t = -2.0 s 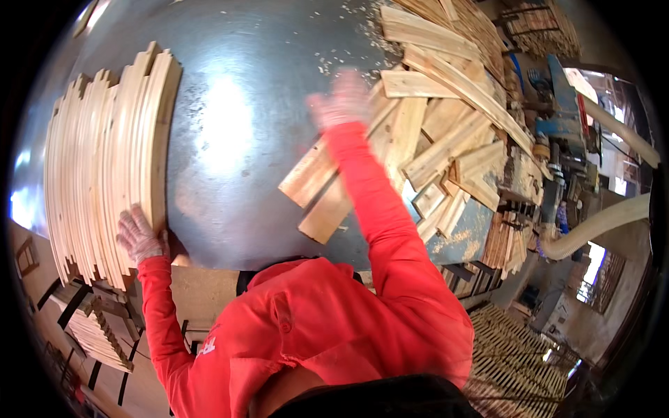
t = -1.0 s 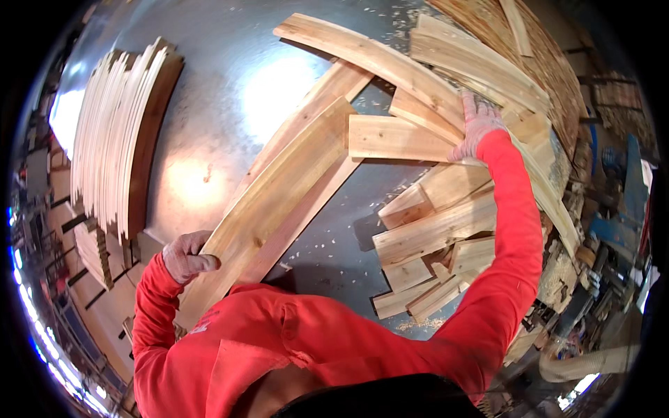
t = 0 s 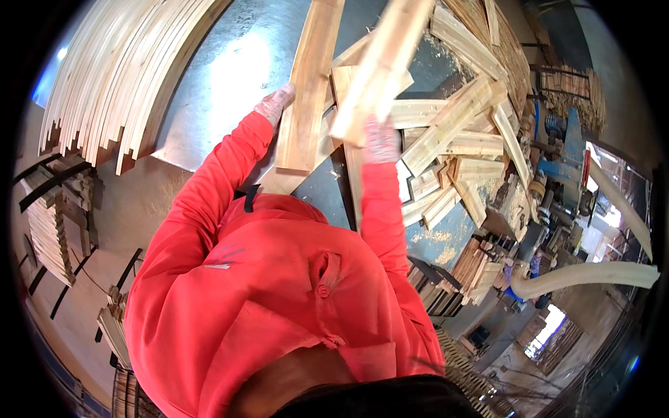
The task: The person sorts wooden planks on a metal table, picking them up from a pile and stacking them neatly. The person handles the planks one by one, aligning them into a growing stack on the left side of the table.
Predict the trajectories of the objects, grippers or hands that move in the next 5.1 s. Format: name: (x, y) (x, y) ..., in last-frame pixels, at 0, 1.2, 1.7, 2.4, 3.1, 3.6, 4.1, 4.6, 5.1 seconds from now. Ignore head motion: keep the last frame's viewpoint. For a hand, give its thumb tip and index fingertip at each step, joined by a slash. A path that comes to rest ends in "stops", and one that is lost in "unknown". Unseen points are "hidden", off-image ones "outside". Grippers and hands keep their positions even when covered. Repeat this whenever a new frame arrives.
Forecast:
tan wooden plank: (310, 78) (309, 88) (326, 21) (317, 23) (260, 105) (279, 115) (285, 73) (229, 55) (216, 61)
pale wooden plank: (385, 63) (307, 85) hidden hidden hidden (289, 116) (296, 72) (238, 55) (224, 60)
long pinkish plank: (353, 146) (438, 93) (333, 81) (320, 80) (289, 108) (301, 116) (307, 74) (246, 53) (230, 58)
long pale plank: hidden (474, 86) (474, 86) (440, 66) (415, 98) (321, 107) (313, 76) (252, 55) (237, 61)
light wooden plank: hidden hidden (470, 81) (440, 72) (399, 181) (405, 99) (323, 75) (260, 54) (244, 60)
left hand: (298, 91)/(303, 88) (310, 112)/(307, 106) (284, 91)/(294, 102) (303, 104)/(300, 104) (277, 105)/(262, 103) (309, 115)/(260, 91) (291, 110)/(256, 86) (239, 111)/(194, 82) (180, 105)/(174, 127)
right hand: (362, 114)/(367, 105) (429, 111)/(449, 89) (349, 91)/(352, 68) (451, 90)/(441, 79) (401, 137)/(412, 126) (371, 173)/(406, 144) (274, 154)/(314, 114) (254, 115)/(263, 99) (215, 82)/(243, 64)

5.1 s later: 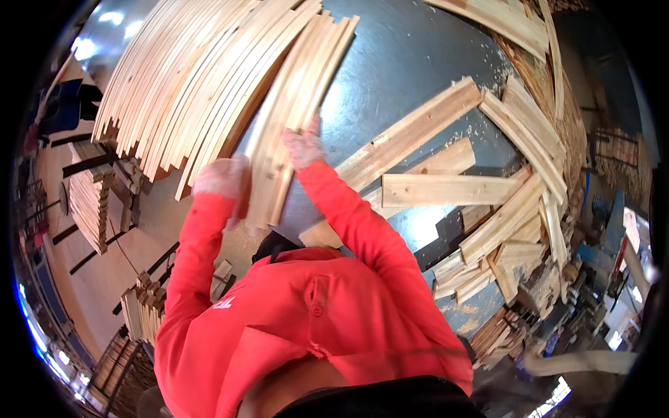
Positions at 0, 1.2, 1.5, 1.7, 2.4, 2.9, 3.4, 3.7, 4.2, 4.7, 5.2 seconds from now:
brown-streaked plank: (402, 138) (402, 138) (317, 75) (322, 83) (314, 82) (308, 84) (309, 89) (303, 96) (307, 109) (310, 144) (302, 137)
long reddish-grained plank: (528, 141) (436, 55) (395, 57) (417, 76) (327, 100) (318, 101) (319, 113) (318, 117) hidden hidden hidden
amber and yellow plank: hidden (362, 205) (362, 205) (362, 205) (362, 205) (362, 205) (362, 205) (362, 205) (362, 205) (356, 192) (432, 214)
pinkish wooden plank: hidden hidden (479, 97) (479, 97) (419, 92) (501, 77) (462, 157) (396, 141) (323, 130) hidden hidden
knotty wooden plank: hidden hidden hidden hidden (423, 111) (516, 94) (418, 152) (418, 152) (417, 145) (332, 145) (320, 135)
left hand: (243, 155)/(236, 172) (205, 103)/(187, 83) (319, 138)/(301, 105) (299, 127)/(300, 99) (313, 120)/(312, 110) (300, 120)/(303, 109) (299, 131)/(298, 131) (294, 114)/(293, 117) (323, 122)/(321, 120) (338, 129)/(314, 106) (326, 130)/(303, 107)
right hand: (280, 134)/(309, 116) (464, 100)/(489, 78) (426, 122)/(455, 103) (445, 134)/(425, 136) (415, 101)/(424, 104) (510, 66)/(525, 66) (464, 151)/(476, 157) (400, 96)/(412, 100) (401, 154)/(442, 134) (357, 217)/(387, 176) (436, 228)/(437, 201)

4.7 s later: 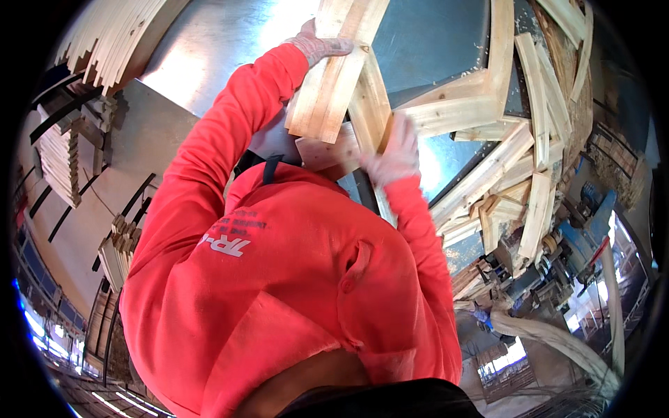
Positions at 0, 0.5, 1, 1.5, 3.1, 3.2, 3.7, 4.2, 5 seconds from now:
brown-streaked plank: (319, 57) (305, 45) (319, 42) (299, 44) outside outside (304, 41) (229, 2) hidden
orange-tan wooden plank: (364, 167) (364, 167) (364, 167) (364, 167) (485, 55) (475, 69) (433, 42) outside hidden
pale plank with small knot: (402, 125) (402, 125) (398, 124) (349, 76) (373, 19) (367, 25) (368, 50) outside hidden
long reddish-grained plank: hidden hidden hidden hidden outside (350, 5) (320, 43) (244, 0) hidden
amber and yellow plank: (374, 120) (454, 162) (348, 62) (329, 66) (384, 12) (375, 20) (360, 49) outside hidden
pinkish wooden plank: hidden hidden hidden hidden (366, 3) (359, 10) (334, 45) outside hidden
knotty wooden plank: (340, 63) (325, 51) hidden hidden (360, 7) (353, 15) (343, 46) outside hidden
left hand: (354, 47)/(326, 18) (336, 46)/(311, 19) (340, 57)/(306, 29) (324, 61)/outside (307, 82)/(293, 24) (304, 78)/(291, 20) (272, 61)/(304, 63) (137, 37)/(134, 43) unknown
right hand: (360, 147)/(402, 108) (446, 176)/(450, 147) (407, 115)/(443, 129) (380, 42)/(401, 46) (455, 91)/(451, 79) (453, 111)/(437, 89) (359, 98)/(361, 85) (256, 51)/(280, 28) (124, 3)/outside

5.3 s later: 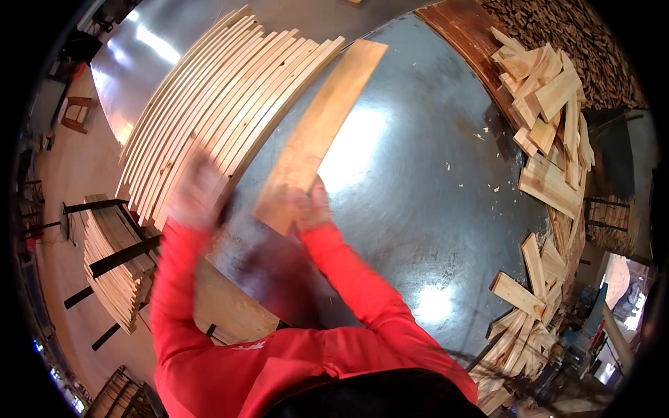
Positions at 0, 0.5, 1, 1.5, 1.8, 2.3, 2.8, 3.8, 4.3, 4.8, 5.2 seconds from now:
orange-tan wooden plank: (319, 131) (351, 22) outside outside hidden hidden hidden hidden hidden hidden hidden
golden wooden plank: (518, 296) (518, 296) (518, 296) (517, 283) (497, 302) (480, 299) (487, 292) (500, 278) (502, 299) (469, 339) (483, 331)
plank with dark knots: hidden hidden (512, 319) (505, 330) (497, 356) (478, 324) (474, 305) (504, 281) (503, 305) (472, 341) (486, 333)
light tan plank: hidden hidden hidden (517, 351) (517, 351) (517, 351) (503, 337) (475, 320) (481, 329) (471, 340) (485, 331)
pinkish tan plank: hidden hidden hidden hidden hidden hidden hidden (519, 311) (477, 344) (476, 345) (489, 336)
straight-grained plank: hidden hidden hidden hidden hidden hidden hidden (544, 312) (524, 332) (506, 365) (490, 334)
left hand: (214, 169)/(199, 143) (319, 56)/(319, 57) (451, 166)/(452, 150) (490, 289)/(510, 273) (474, 329)/(472, 320) (448, 334)/(446, 326) (438, 331)/(431, 322) (445, 329)/(435, 325) (450, 327)/(441, 316) (431, 333)/(418, 312) (436, 338)/(422, 312)
right hand: (291, 188)/(299, 167) (407, 240)/(417, 222) (490, 318)/(495, 332) (473, 354)/(493, 353) (479, 378)/(475, 360) (475, 346)/(492, 324) (489, 312)/(504, 297) (510, 314)/(507, 307) (477, 324)/(499, 314) (474, 350)/(460, 333) (427, 345)/(430, 329)

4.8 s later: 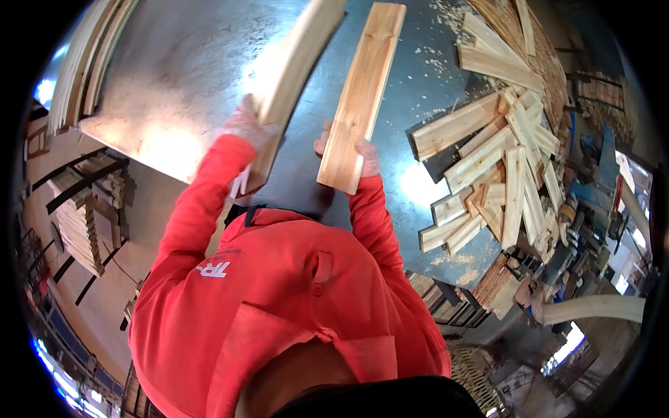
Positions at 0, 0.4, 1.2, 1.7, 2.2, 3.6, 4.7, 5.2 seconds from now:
golden wooden plank: (282, 84) (294, 60) (281, 40) (153, 41) (137, 68) stops
plank with dark knots: (289, 86) (302, 64) (289, 41) (159, 42) (143, 70) stops
light tan plank: (294, 88) (311, 65) (275, 41) (161, 43) (206, 56) hidden hidden hidden
pinkish tan plank: (299, 90) (317, 67) (278, 41) (165, 44) (210, 59) hidden hidden hidden
straight-grained plank: (362, 96) (323, 71) (307, 42) (172, 46) (154, 79) stops
bunch of knotty planks: hidden hidden hidden hidden (474, 137) (370, 89) (335, 118) (275, 102)
cream wooden plank: hidden hidden hidden hidden (515, 204) (457, 143) (435, 118) (372, 125)
left hand: (274, 123)/(244, 98) (293, 134)/(250, 95) (292, 117)/(258, 76) (144, 110)/(129, 87) (383, 67)/(388, 36) (347, 201)/(345, 197) (333, 82)/(326, 79) (261, 39)/(235, 40)
right hand: (359, 139)/(334, 122) (294, 154)/(301, 136) (278, 164)/(294, 133) (334, 189)/(348, 170) (476, 214)/(485, 215) (441, 147)/(476, 158) (390, 157)/(440, 149) (343, 144)/(386, 102)

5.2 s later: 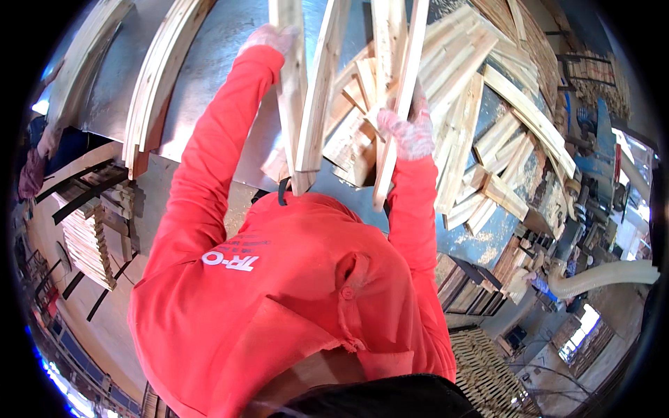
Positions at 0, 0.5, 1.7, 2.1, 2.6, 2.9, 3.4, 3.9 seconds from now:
bunch of knotty planks: (303, 89) (250, 102) (263, 76) (260, 73) (270, 87) (271, 89) (263, 89) (243, 72)
cream wooden plank: (402, 99) (332, 97) (282, 71) (274, 69) (287, 84) (285, 85) (274, 90) (253, 72)
whitish knotty plank: (389, 42) (389, 42) (389, 42) (393, 52) (386, 103) (388, 85) (372, 143) (363, 102)
left hand: (282, 32)/(254, 35) (221, 24)/(242, 25) (279, 101)/(247, 78) (255, 94)/(251, 84) (275, 97)/(268, 93) (270, 96)/(262, 92) (273, 115)/(236, 79) (240, 112)/(213, 79)
right hand: (378, 118)/(410, 81) (320, 126)/(326, 97) (275, 101)/(279, 88) (387, 106)/(430, 98) (297, 131)/(331, 95) (380, 138)/(400, 116) (298, 126)/(315, 100) (353, 108)/(356, 103)

